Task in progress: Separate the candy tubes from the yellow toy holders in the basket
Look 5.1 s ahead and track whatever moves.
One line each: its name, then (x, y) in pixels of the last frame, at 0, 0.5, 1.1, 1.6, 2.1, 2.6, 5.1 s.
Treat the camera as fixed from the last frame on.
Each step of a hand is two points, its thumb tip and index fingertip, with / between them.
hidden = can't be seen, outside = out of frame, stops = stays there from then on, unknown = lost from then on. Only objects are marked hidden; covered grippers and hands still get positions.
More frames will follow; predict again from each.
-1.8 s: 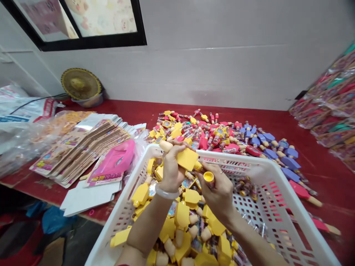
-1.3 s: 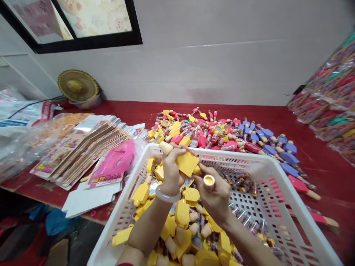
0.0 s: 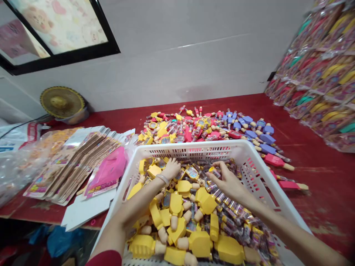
yellow popsicle-shaped toy holder: hidden (199, 165) (202, 168) (201, 167) (203, 167) (206, 168) (186, 211)
clear candy tube with yellow cap: (214, 171) (214, 178) (216, 181) (215, 181) (213, 183) (218, 179) hidden
left hand: (184, 168)/(183, 166) (192, 146)/(187, 148) (194, 150)/(191, 154) (194, 150)/(189, 153) (202, 154)/(199, 159) (203, 158)/(200, 160) (193, 227)/(192, 211)
right hand: (208, 172)/(212, 170) (211, 180)/(209, 171) (212, 184)/(212, 171) (211, 182)/(212, 172) (203, 190)/(213, 194) (216, 182)/(216, 181) unknown

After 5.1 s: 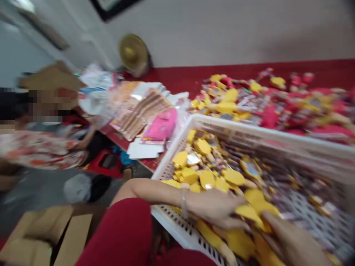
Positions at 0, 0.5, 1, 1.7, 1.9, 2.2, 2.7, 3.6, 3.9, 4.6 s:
yellow popsicle-shaped toy holder: (247, 214) (251, 212) (246, 220) (251, 145) (254, 109) (264, 113) (264, 113) (264, 113) (264, 113) hidden
yellow popsicle-shaped toy holder: hidden (238, 177) (238, 177) (238, 177) (238, 177) (242, 179) (248, 183) (234, 217) (241, 215) (250, 113)
clear candy tube with yellow cap: hidden (259, 225) (264, 193) (270, 146) hidden hidden hidden hidden hidden hidden
clear candy tube with yellow cap: hidden hidden hidden hidden hidden hidden (279, 207) (263, 235) (281, 245) (283, 113)
left hand: (250, 234)/(249, 214) (251, 227)/(249, 209) (246, 233)/(246, 220) (234, 152)/(247, 141) (251, 131)/(257, 113) (247, 183)/(248, 177) (241, 179)/(240, 175) (252, 234)/(242, 223) (238, 212)/(250, 211) (245, 128)/(252, 114)

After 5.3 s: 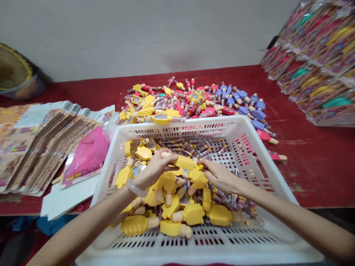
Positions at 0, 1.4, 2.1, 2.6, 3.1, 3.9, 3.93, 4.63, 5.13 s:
yellow popsicle-shaped toy holder: (185, 163) (185, 200) (176, 129) (169, 112) (169, 116) stops
yellow popsicle-shaped toy holder: hidden hidden hidden (199, 180) (200, 175) (185, 208) (185, 208) (182, 166) hidden
clear candy tube with yellow cap: (201, 167) (201, 199) (195, 127) (189, 120) (184, 114) stops
left hand: (178, 155)/(176, 157) (189, 203)/(188, 197) (172, 135)/(178, 129) (174, 119)/(171, 109) (203, 182)/(198, 173) (193, 210)/(187, 213) (193, 211)/(188, 211) (170, 163)/(181, 157) (186, 157)/(193, 157)
right hand: (204, 171)/(197, 165) (203, 197)/(202, 196) (214, 147)/(214, 139) (219, 150)/(215, 149) (217, 159)/(209, 149) (201, 198)/(200, 200) (202, 199)/(200, 199) (198, 173)/(194, 163) (211, 144)/(212, 140)

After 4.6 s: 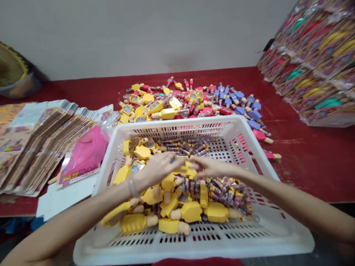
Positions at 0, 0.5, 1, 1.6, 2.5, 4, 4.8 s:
yellow popsicle-shaped toy holder: hidden hidden (185, 160) (181, 198) (184, 191) (182, 193) (179, 182)
clear candy tube with yellow cap: hidden hidden (206, 161) (197, 192) (199, 187) (198, 190) (195, 180)
clear candy tube with yellow cap: hidden hidden hidden hidden hidden (207, 196) (204, 184)
left hand: (169, 161)/(180, 155) (185, 156)/(192, 155) (188, 169)/(189, 164) (187, 200)/(178, 205) (186, 199)/(187, 183) (185, 201)/(185, 182) (185, 194)/(184, 185)
right hand: (197, 171)/(192, 162) (209, 143)/(211, 139) (206, 166)/(205, 162) (199, 185)/(198, 187) (200, 181)/(198, 183) (196, 196)/(186, 182) (192, 190)/(186, 176)

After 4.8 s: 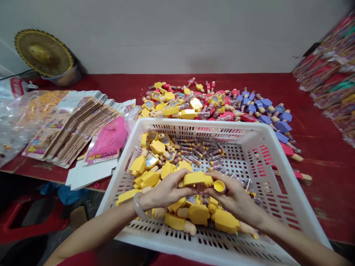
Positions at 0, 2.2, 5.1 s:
yellow popsicle-shaped toy holder: (194, 180) (193, 192) hidden
left hand: (199, 193)/(197, 184) (196, 200)/(196, 188) (197, 210)/(198, 195)
right hand: (206, 190)/(200, 176) (205, 196)/(204, 193) (217, 192)/(218, 191)

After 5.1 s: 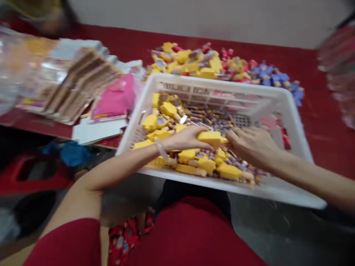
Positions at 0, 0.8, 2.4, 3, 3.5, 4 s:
yellow popsicle-shaped toy holder: (210, 138) (216, 152) (211, 158) (205, 151) (195, 62) hidden
clear candy tube with yellow cap: (226, 140) (230, 154) (224, 157) (219, 154) (211, 50) hidden
left hand: (215, 152)/(214, 145) (213, 149)/(216, 143) (210, 159)/(208, 152) (203, 154)/(205, 148) (200, 88)/(197, 78) (187, 134)/(182, 121)
right hand: (232, 143)/(231, 144) (220, 161)/(226, 161) (221, 152)/(226, 166) (218, 148)/(220, 160) (228, 125)/(224, 124) unknown

